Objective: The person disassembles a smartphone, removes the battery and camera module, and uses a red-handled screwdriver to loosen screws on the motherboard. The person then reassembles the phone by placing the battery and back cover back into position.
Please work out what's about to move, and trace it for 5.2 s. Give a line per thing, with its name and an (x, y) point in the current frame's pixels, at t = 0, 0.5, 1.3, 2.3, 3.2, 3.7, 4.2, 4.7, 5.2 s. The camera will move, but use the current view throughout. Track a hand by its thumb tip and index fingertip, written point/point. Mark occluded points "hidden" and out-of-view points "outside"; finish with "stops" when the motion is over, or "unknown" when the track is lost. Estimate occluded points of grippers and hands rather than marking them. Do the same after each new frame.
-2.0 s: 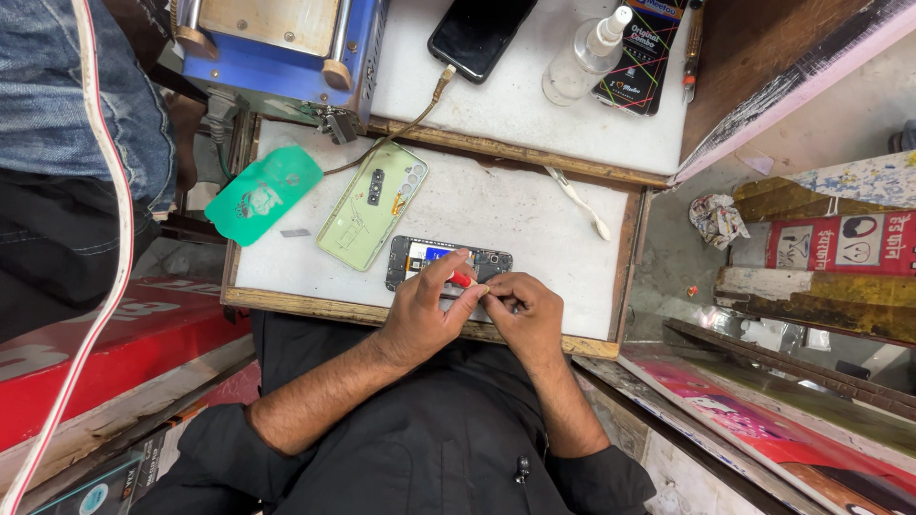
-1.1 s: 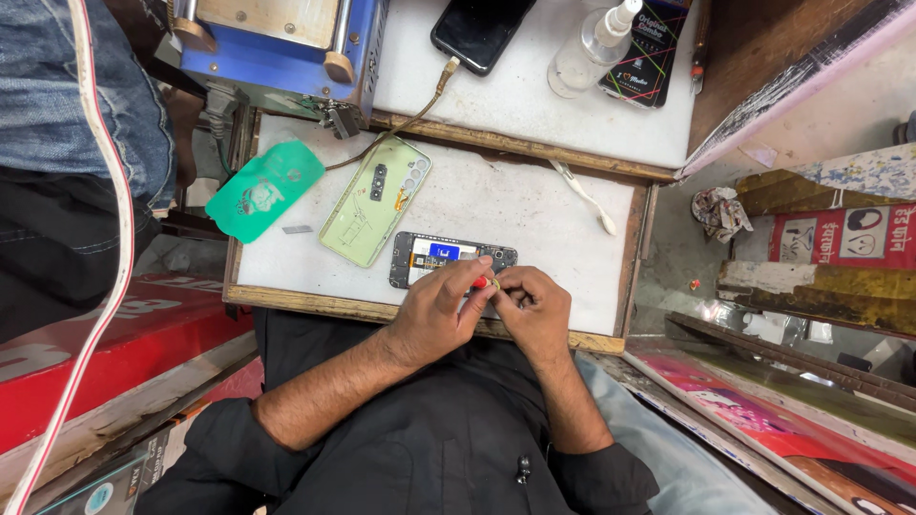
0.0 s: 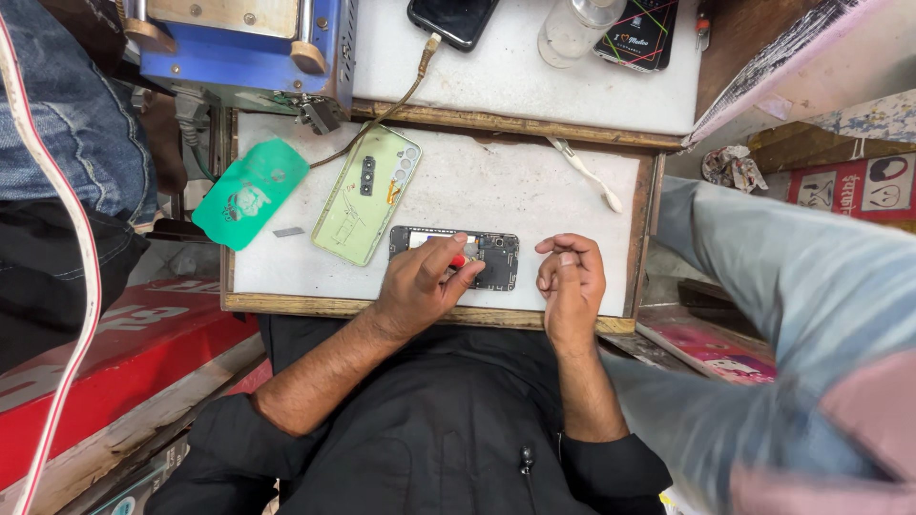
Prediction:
red-handled screwdriver: (458, 260) (462, 264) hidden (458, 257) (467, 270) (478, 269) (470, 274) hidden hidden
left hand: (480, 270)/(459, 235) (484, 269)/(465, 240) (487, 278)/(496, 261) (469, 264)/(460, 229) (480, 275)/(467, 255) (488, 272)/(472, 258) (482, 273)/(469, 260) (485, 281)/(525, 271) (486, 283)/(520, 269)
right hand: (564, 254)/(559, 241) (568, 254)/(557, 243) (568, 254)/(556, 244) (557, 256)/(546, 248) (557, 257)/(544, 251) (549, 258)/(535, 253) stops

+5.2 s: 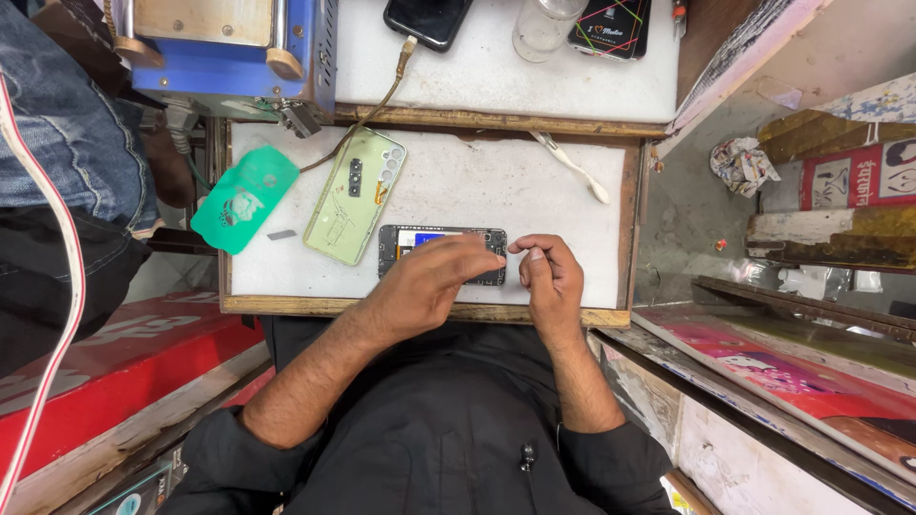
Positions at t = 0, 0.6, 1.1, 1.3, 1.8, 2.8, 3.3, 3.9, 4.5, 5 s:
red-handled screwdriver: hidden hidden hidden hidden hidden hidden hidden (437, 244) (326, 148) (444, 222)
left hand: (468, 274)/(499, 257) (473, 279)/(496, 259) (463, 272)/(489, 242) (460, 272)/(494, 247) (470, 279)/(496, 258) (471, 282)/(495, 262) (471, 287)/(496, 260) (435, 236)/(432, 220) (347, 141)/(315, 121) (463, 230)/(433, 195)
right hand: (534, 251)/(521, 244) (535, 249)/(520, 244) (523, 252)/(521, 232) (494, 273)/(511, 220) (481, 266)/(493, 216) (484, 267)/(484, 224) (489, 262)/(495, 243) (495, 268)/(527, 220) (546, 246)/(553, 223) (530, 255)/(530, 233)

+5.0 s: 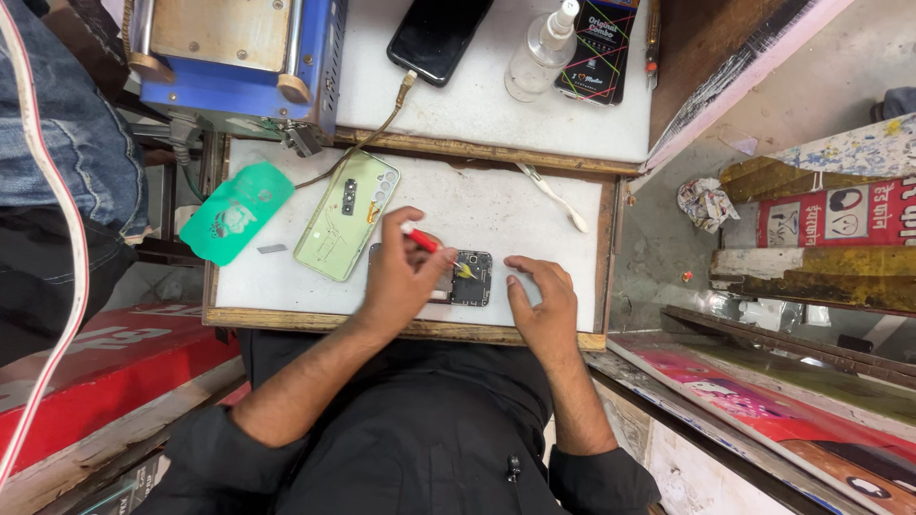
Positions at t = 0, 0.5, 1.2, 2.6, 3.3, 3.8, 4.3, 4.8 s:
red-handled screwdriver: (431, 245) (447, 245) (478, 271) (508, 275) (507, 280) (506, 284) (430, 262) (353, 239)
left hand: (449, 253)/(421, 218) (469, 253)/(439, 220) (490, 277)/(479, 252) (498, 291)/(534, 282) (493, 292)/(532, 282) (494, 295)/(535, 290) (495, 285)/(518, 273) (363, 250)/(325, 196)
right hand: (511, 280)/(511, 259) (505, 288)/(502, 255) (505, 287)/(502, 254) (502, 293)/(509, 252) (502, 295)/(510, 258) (503, 295)/(505, 262) (503, 294)/(506, 252) (476, 316)/(493, 249)

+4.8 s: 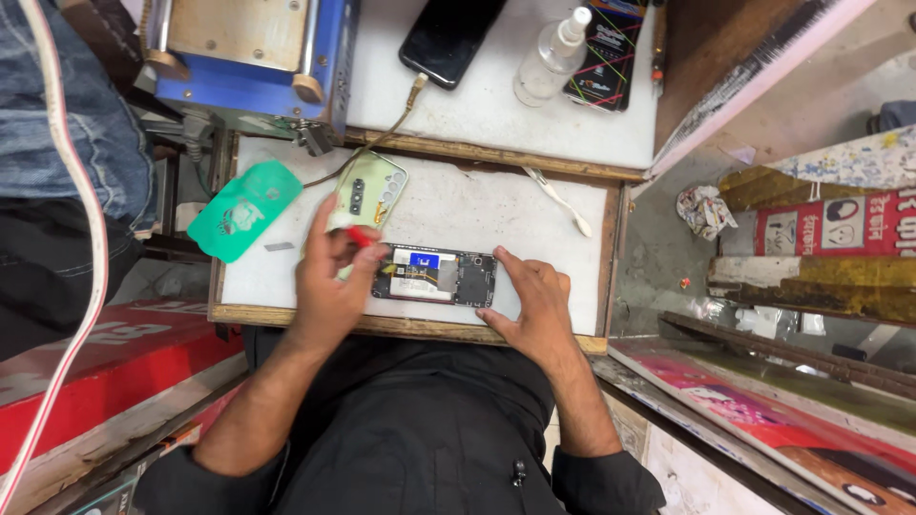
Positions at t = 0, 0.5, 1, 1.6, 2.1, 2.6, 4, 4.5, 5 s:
red-handled screwdriver: (362, 239) (270, 232) (280, 233) (272, 231) (272, 240) (321, 245) (354, 193) (340, 193) (342, 244)
left hand: (372, 249)/(335, 195) (286, 232)/(232, 198) (293, 233)/(244, 197) (282, 238)/(237, 198) (291, 244)/(250, 210) (328, 250)/(305, 231) (370, 206)/(351, 200) (355, 202)/(343, 193) (323, 264)/(318, 260)
right hand: (481, 317)/(499, 251) (494, 300)/(513, 243) (502, 292)/(517, 246) stops

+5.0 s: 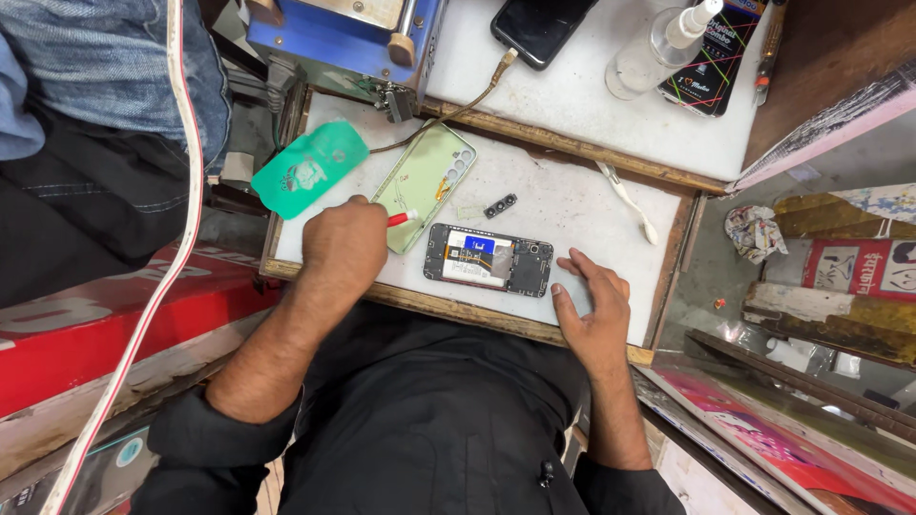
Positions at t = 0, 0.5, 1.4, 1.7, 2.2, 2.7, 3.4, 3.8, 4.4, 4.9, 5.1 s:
red-handled screwdriver: (396, 219) (341, 233) (316, 166) (333, 164) (372, 200) (464, 231) (504, 227) (506, 227) (506, 226) (538, 253) (531, 246)
left hand: (376, 236)/(371, 232) (354, 237)/(345, 235) (341, 165)/(303, 131) (356, 160)/(302, 108) (394, 201)/(344, 156) (481, 245)/(451, 189) (521, 237)/(496, 183) (521, 238)/(499, 184) (522, 238)/(499, 184) (544, 257)/(552, 226) (551, 269)/(578, 252)

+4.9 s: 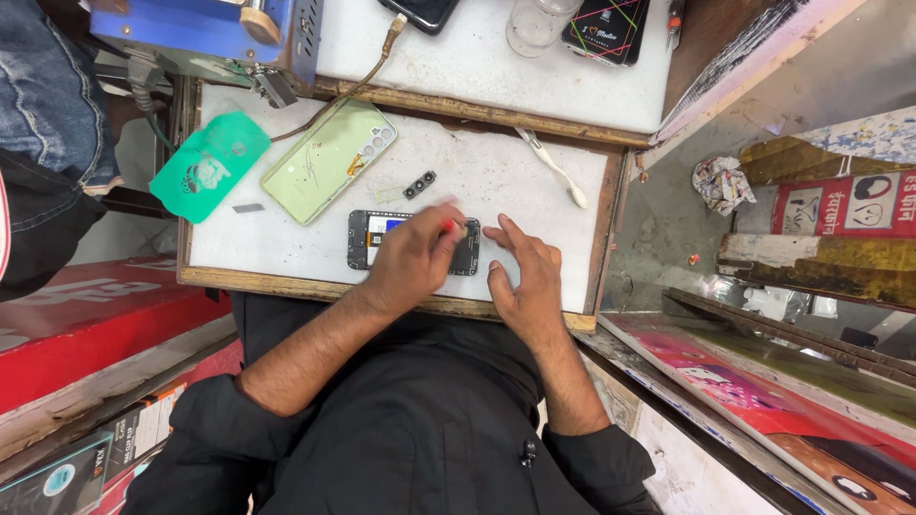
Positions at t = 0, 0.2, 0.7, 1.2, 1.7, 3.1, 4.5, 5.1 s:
red-handled screwdriver: (449, 226) (444, 220) (430, 206) (429, 206) (428, 204) hidden hidden hidden
left hand: (462, 229)/(454, 196) (469, 242)/(482, 221) (450, 217)/(422, 168) (451, 215)/(421, 165) (449, 213)/(419, 164) (468, 248)/(503, 231) (468, 244)/(493, 219) (479, 241)/(494, 214)
right hand: (497, 267)/(503, 217) (498, 267)/(504, 218) (500, 265)/(495, 230) (499, 263)/(489, 236) (499, 262)/(492, 233) (501, 266)/(497, 229) stops

